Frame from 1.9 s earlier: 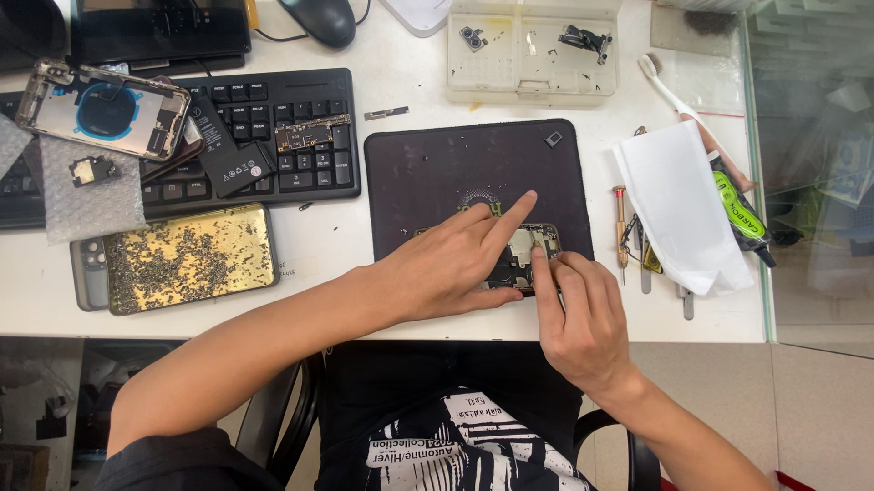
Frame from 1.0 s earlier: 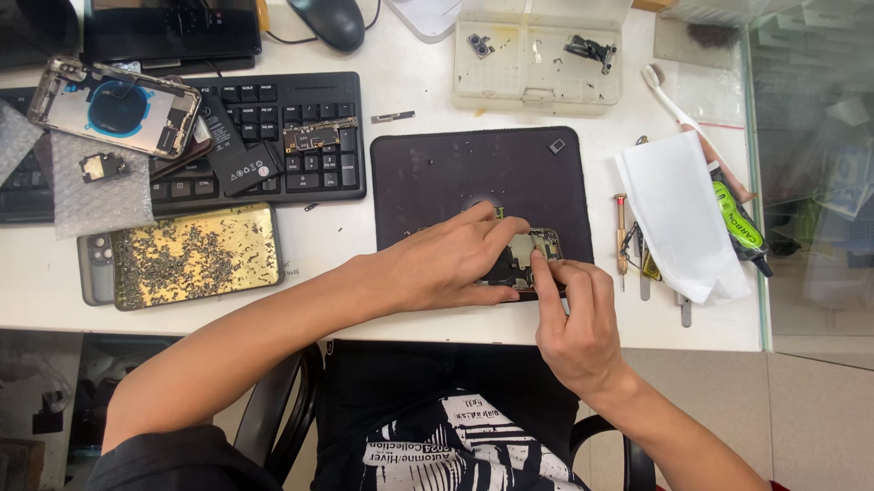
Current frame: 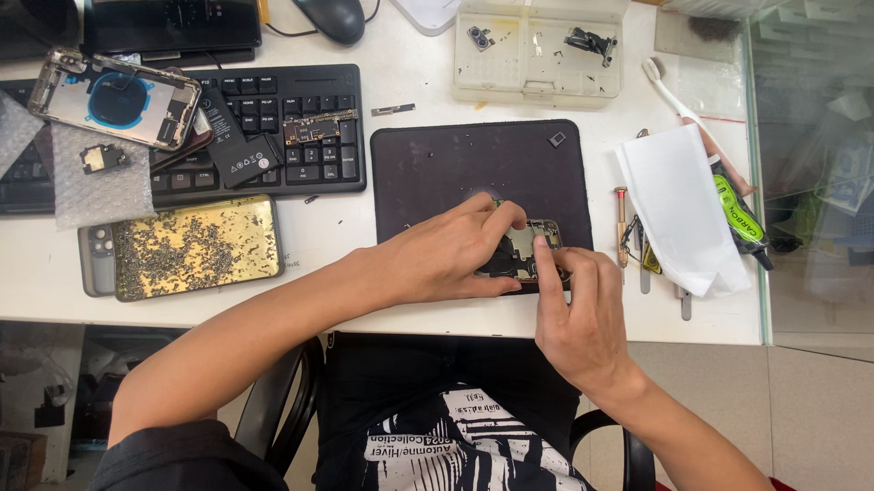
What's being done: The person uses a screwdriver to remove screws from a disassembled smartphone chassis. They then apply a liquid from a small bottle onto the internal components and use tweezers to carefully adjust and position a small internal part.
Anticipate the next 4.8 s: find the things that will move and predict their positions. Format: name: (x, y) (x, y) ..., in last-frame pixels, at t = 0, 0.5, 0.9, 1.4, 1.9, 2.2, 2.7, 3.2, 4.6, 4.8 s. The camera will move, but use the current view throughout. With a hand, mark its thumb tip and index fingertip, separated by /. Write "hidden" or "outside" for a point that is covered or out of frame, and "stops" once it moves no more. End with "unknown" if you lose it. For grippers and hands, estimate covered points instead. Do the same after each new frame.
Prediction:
brass precision screwdriver: (544, 243) (544, 246) (543, 245) (542, 243) (555, 255) (554, 254) (561, 259) (584, 264) (570, 207) (570, 209)
left hand: (513, 291)/(512, 226) (513, 290)/(511, 226) (514, 292)/(510, 227) (514, 289)/(511, 224) (512, 289)/(508, 226) (511, 290)/(506, 224) (514, 291)/(507, 224) (508, 297)/(511, 217) (516, 236)/(515, 183) (522, 243)/(522, 188)
right hand: (556, 277)/(541, 240) (557, 272)/(549, 235) (557, 269)/(545, 232) (555, 276)/(540, 236) (532, 278)/(536, 234) (551, 278)/(534, 235) (560, 279)/(536, 234) (578, 268)/(597, 235) (573, 214)/(574, 176) (576, 216)/(576, 177)

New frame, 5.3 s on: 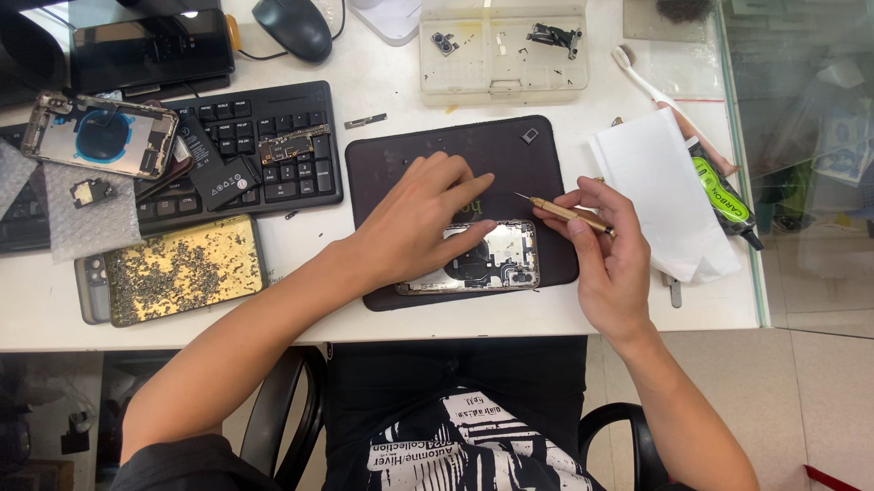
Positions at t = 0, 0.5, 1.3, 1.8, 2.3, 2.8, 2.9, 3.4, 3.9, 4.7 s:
brass precision screwdriver: (567, 214) (543, 259) (533, 253) (530, 251) (528, 251) (524, 247) (523, 247) (521, 247) (528, 256) (522, 246)
left hand: (487, 232)/(489, 180) (488, 300)/(500, 219) (495, 294)/(498, 214) (497, 296)/(499, 212) (495, 297)/(497, 211) (496, 298)/(497, 210) (494, 297)/(498, 213) (488, 294)/(492, 220) stops
right hand: (574, 218)/(576, 182) (553, 284)/(557, 258) (541, 276)/(543, 246) (540, 273)/(539, 246) (538, 275)/(538, 246) (529, 274)/(529, 247) (530, 272)/(532, 245) (533, 275)/(516, 245) (530, 273)/(538, 238) (534, 282)/(511, 247)

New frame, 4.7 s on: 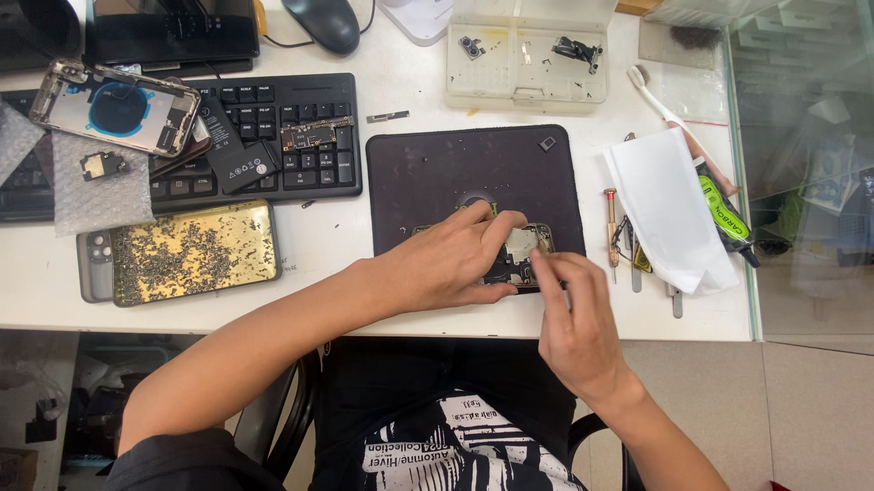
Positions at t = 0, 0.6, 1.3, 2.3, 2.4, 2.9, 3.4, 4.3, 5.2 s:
brass precision screwdriver: (546, 251) (555, 259) (588, 227) (607, 216) (617, 217) (622, 221) (614, 230) (341, 147) (341, 147)
left hand: (510, 294)/(515, 218) (508, 294)/(510, 217) (489, 220)/(507, 183) (511, 197)/(522, 174) (497, 213)/(514, 171) (472, 308)/(479, 222) (474, 306)/(475, 228) (459, 315)/(465, 259) (543, 371)/(559, 336)
right hand: (554, 286)/(537, 251) (558, 275)/(566, 240) (590, 233)/(590, 197) (599, 221)/(601, 189) (609, 222)/(611, 188) (615, 233)/(613, 204) (596, 267)/(589, 237) (780, 297)/(786, 283) (569, 224)/(569, 213)

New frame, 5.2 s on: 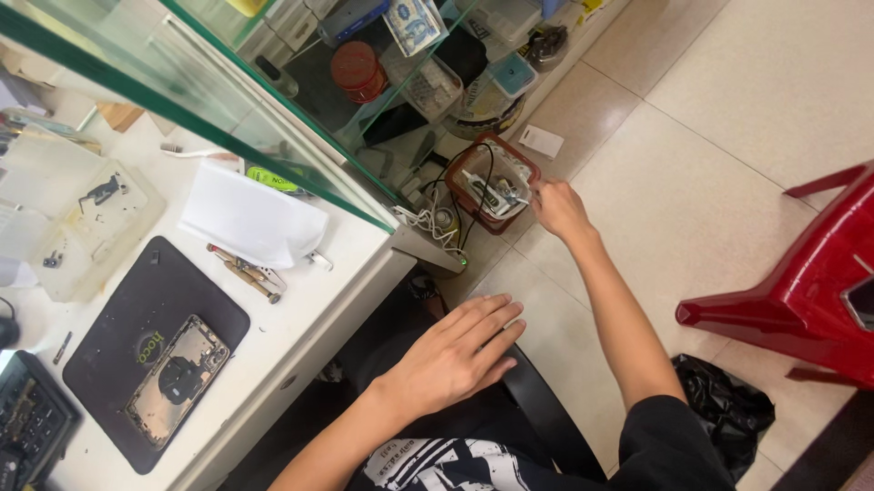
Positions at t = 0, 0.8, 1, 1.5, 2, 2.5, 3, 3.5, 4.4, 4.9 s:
open phone chassis with black coil: (178, 382) (178, 382) (178, 382) (178, 382) (440, 303) (415, 283) (419, 270) stops
small squeeze bottle with blue nozzle: hidden hidden hidden hidden hidden hidden (597, 359) (624, 350) (465, 249) (464, 252)
left hand: (509, 361)/(517, 324) (467, 379)/(480, 350) (456, 360)/(459, 336) (462, 396)/(478, 363) (401, 321)/(396, 283) (393, 338)/(384, 237) (383, 327)/(377, 230) (390, 324)/(368, 232) (388, 328)/(372, 236) (390, 328)/(374, 237)
right hand: (533, 200)/(532, 189) (460, 223)/(461, 220) (433, 213)/(435, 204) (430, 238)/(428, 228) (525, 272)/(526, 259) (554, 310)/(554, 293) (593, 375)/(588, 340) (616, 370)/(611, 319) (464, 273)/(442, 230) (463, 275)/(439, 235)

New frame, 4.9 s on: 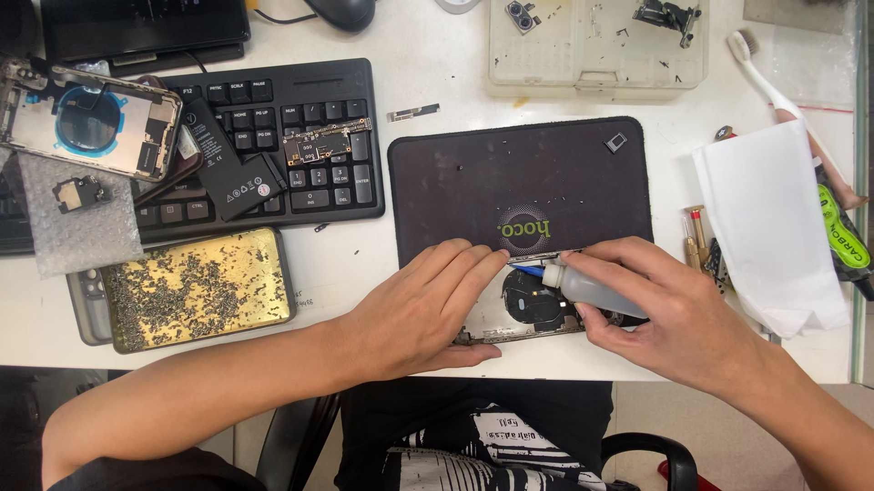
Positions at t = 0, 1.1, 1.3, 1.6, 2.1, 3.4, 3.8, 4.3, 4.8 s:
small squeeze bottle with blue nozzle: (595, 289) (614, 293) (620, 293) (624, 296) (638, 300) (656, 307) (754, 296) (786, 79) (769, 70)
right hand: (585, 313)/(569, 262) (599, 320)/(596, 262) (605, 320)/(601, 263) (610, 322)/(608, 263) (619, 325)/(620, 265) (636, 327)/(644, 269) (716, 306)/(766, 254) (742, 95)/(823, 20) (755, 134)/(849, 63)

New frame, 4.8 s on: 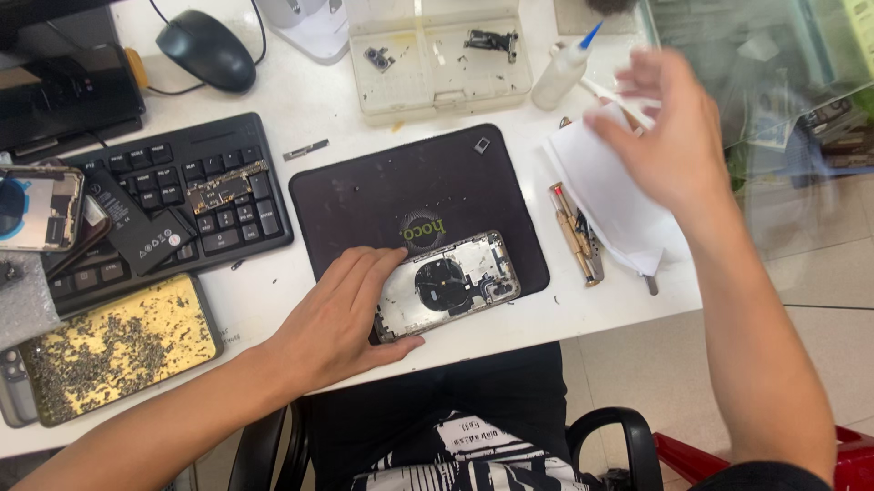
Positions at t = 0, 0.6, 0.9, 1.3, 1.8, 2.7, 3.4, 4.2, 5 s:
white wiping cloth: (612, 198) (612, 198) (672, 156) (669, 159) (640, 145) (648, 141) stops
curved metal tweezers: hidden (663, 262) (663, 262) hidden hidden (647, 236) (438, 286) (422, 268) (444, 293)
left hand: (418, 342)/(397, 251) (421, 337)/(401, 244) (422, 338)/(403, 244) (422, 339)/(402, 245) (423, 341)/(404, 247) (420, 345)/(399, 248) (427, 353)/(407, 255) (428, 357)/(406, 258) (419, 376)/(402, 277)
right hand: (589, 121)/(634, 58) (609, 226)/(636, 171) (666, 200)/(670, 182) (602, 207)/(612, 197) (606, 197)/(614, 192) (656, 244)/(670, 245) (482, 318)/(481, 289) (468, 303)/(466, 276) (476, 322)/(484, 299)

